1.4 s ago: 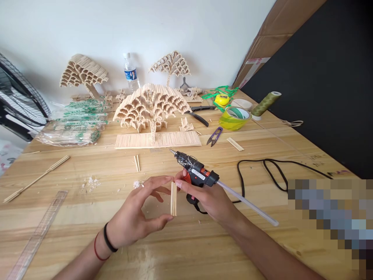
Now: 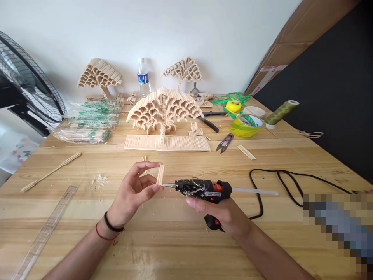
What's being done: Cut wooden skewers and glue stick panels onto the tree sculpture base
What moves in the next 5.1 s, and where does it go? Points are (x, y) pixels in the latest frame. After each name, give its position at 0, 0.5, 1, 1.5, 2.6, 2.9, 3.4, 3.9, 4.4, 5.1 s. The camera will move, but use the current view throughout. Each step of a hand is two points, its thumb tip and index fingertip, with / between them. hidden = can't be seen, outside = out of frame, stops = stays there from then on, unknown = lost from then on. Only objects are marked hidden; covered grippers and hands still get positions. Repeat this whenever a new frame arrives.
black hot glue gun: (204, 190) (204, 189) (205, 188) (206, 186) (207, 181) (207, 181) (200, 174) (152, 160) (159, 160) (201, 188)
small panel of glued sticks: (160, 174) (161, 175) (162, 176) (162, 177) (165, 179) (165, 180) (145, 165) (124, 156) (127, 158) (168, 186)
short wooden stick: (146, 160) (146, 160) (146, 160) (146, 160) (146, 160) (146, 160) (146, 160) (146, 160) (151, 166) (175, 189)
left hand: (160, 186)/(157, 167) (160, 186)/(158, 167) (160, 187)/(159, 167) (160, 189)/(159, 168) (163, 192)/(161, 169) (162, 193)/(161, 170) (146, 174)/(142, 158) (123, 161)/(121, 150) (127, 162)/(124, 150) (167, 200)/(163, 172)
right hand: (186, 197)/(193, 205) (186, 196)/(196, 208) (186, 195)/(198, 206) (187, 191)/(203, 205) (189, 188)/(200, 198) (189, 186)/(199, 197) (185, 180)/(190, 179) (146, 174)/(144, 159) (148, 175)/(155, 163) (174, 205)/(176, 173)

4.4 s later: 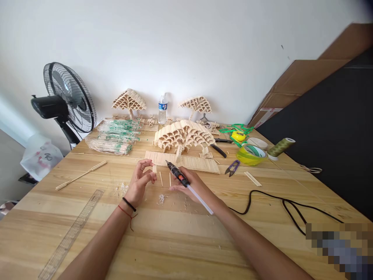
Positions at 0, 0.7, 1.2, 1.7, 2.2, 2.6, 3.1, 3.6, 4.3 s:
black hot glue gun: (178, 175) (220, 203) (220, 205) (218, 207) (219, 207) (218, 208) (220, 209) (220, 209) (220, 205)
small panel of glued sticks: (154, 170) (190, 198) (193, 201) (193, 203) (193, 202) (193, 202) (193, 203) (193, 203) (191, 200)
short wooden stick: (170, 180) (196, 201) (196, 203) (195, 204) (195, 203) (195, 203) (195, 204) (195, 204) hidden
left hand: (155, 173)/(152, 162) (189, 210)/(187, 185) (191, 215)/(189, 188) (191, 218)/(189, 188) (193, 220)/(191, 188) (193, 220)/(191, 185) (192, 219)/(191, 187) (193, 219)/(192, 189) (191, 215)/(190, 187)
right hand: (168, 187)/(173, 178) (197, 214)/(197, 188) (197, 219)/(198, 190) (195, 219)/(199, 195) (195, 220)/(198, 194) (196, 219)/(199, 195) (197, 220)/(199, 194) (196, 217)/(200, 197) (201, 208)/(201, 197)

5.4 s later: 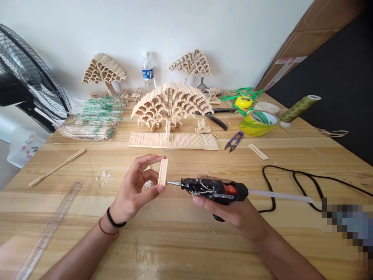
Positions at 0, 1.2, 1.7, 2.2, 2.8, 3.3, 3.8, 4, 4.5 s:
black hot glue gun: (213, 191) (213, 191) (215, 188) (217, 184) (217, 180) (193, 180) (149, 159) (148, 158) (151, 160)
small panel of glued sticks: (163, 172) (164, 174) (166, 176) (167, 178) (168, 180) (129, 153) (117, 148) (116, 147) (119, 149)
short wooden stick: (148, 160) (148, 160) (148, 160) (148, 160) (148, 160) (148, 160) (148, 160) (149, 162) (150, 168)
left hand: (163, 186)/(158, 158) (164, 189)/(161, 161) (166, 191)/(163, 163) (167, 193)/(165, 164) (167, 196)/(166, 166) (128, 156)/(127, 145) (117, 152)/(115, 142) stops
right hand: (193, 196)/(193, 199) (192, 197)/(195, 202) (193, 191)/(197, 199) (194, 186)/(197, 193) (195, 182)/(193, 186) (179, 185)/(185, 184) (148, 173)/(140, 158) (148, 172)/(144, 162) (154, 175)/(153, 169)

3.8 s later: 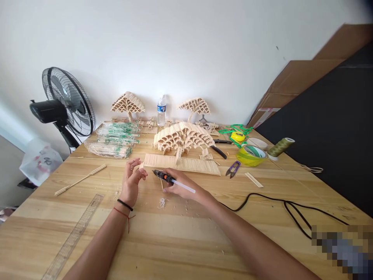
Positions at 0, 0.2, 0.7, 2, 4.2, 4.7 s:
black hot glue gun: (165, 177) (164, 177) (166, 179) hidden (193, 194) (193, 194)
small panel of glued sticks: (142, 166) (141, 165) (143, 167) (187, 200) (186, 197) (185, 198)
short wooden stick: (162, 184) (163, 185) (167, 186) (196, 199) hidden hidden
left hand: (142, 169)/(140, 160) (142, 169)/(140, 160) (143, 169)/(142, 160) (186, 213)/(185, 186) (184, 207)/(186, 184) (183, 205)/(185, 185)
right hand: (164, 190)/(157, 176) (163, 190)/(160, 180) (168, 193)/(169, 187) (193, 214)/(194, 191) unknown

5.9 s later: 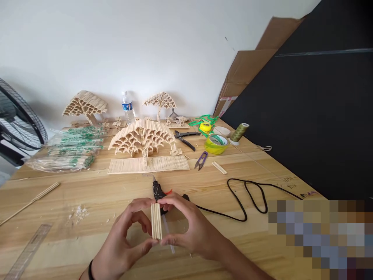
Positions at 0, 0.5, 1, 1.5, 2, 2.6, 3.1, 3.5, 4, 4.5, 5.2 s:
small panel of glued sticks: (156, 221) (159, 222) (160, 225) (161, 230) (161, 228) (155, 224) (130, 186) (121, 184) stops
plastic bag of wrapped chopsticks: (60, 161) (60, 161) (60, 161) (60, 161) (60, 161) (60, 161) (60, 161) (60, 161) (60, 161) (63, 168) (56, 152)
left hand: (155, 235)/(152, 205) (159, 238)/(156, 204) (159, 243)/(156, 208) (159, 245)/(161, 215) (158, 246)/(156, 210) (153, 237)/(152, 211) (130, 193)/(124, 180) (127, 194)/(121, 178) (95, 180)/(94, 174) (68, 169)/(75, 165) (57, 160)/(63, 154)
right hand: (157, 249)/(156, 204) (163, 251)/(160, 207) (164, 249)/(159, 208) (167, 249)/(160, 215) (164, 252)/(160, 211) (192, 179)/(189, 178) (182, 189)/(181, 193) (179, 191)/(177, 196) (180, 188)/(179, 193) (181, 184)/(179, 190) (185, 181)/(183, 187)

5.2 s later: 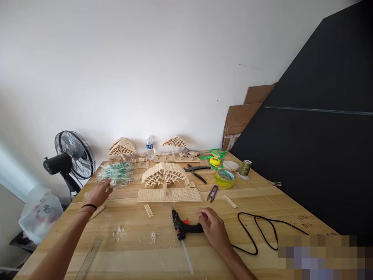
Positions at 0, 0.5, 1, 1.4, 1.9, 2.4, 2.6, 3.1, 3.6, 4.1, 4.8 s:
plastic bag of wrapped chopsticks: (108, 182) (144, 246) (150, 259) (160, 254) (138, 247) (110, 175) (114, 183) (112, 187) stops
bunch of wrapped chopsticks: hidden hidden (173, 247) (192, 234) (244, 244) outside (255, 277) (225, 247) (181, 265) (177, 267) (165, 263)
left hand: (110, 188)/(113, 184) (145, 243)/(149, 234) (155, 260)/(159, 247) (162, 260)/(167, 243) (134, 245)/(136, 245) (109, 181)/(109, 178) (117, 188)/(118, 179) (138, 200)/(140, 187) (184, 276)/outside (179, 272)/outside (167, 259)/(166, 277)
right hand: (199, 212)/(199, 217) (145, 240)/(154, 240) (154, 242)/(160, 254) (179, 219)/(170, 237) (246, 213)/(249, 245) (261, 256)/outside (241, 249)/outside (209, 231)/(213, 251) (178, 258)/(177, 264) (179, 255)/(182, 271) (165, 246)/(174, 259)

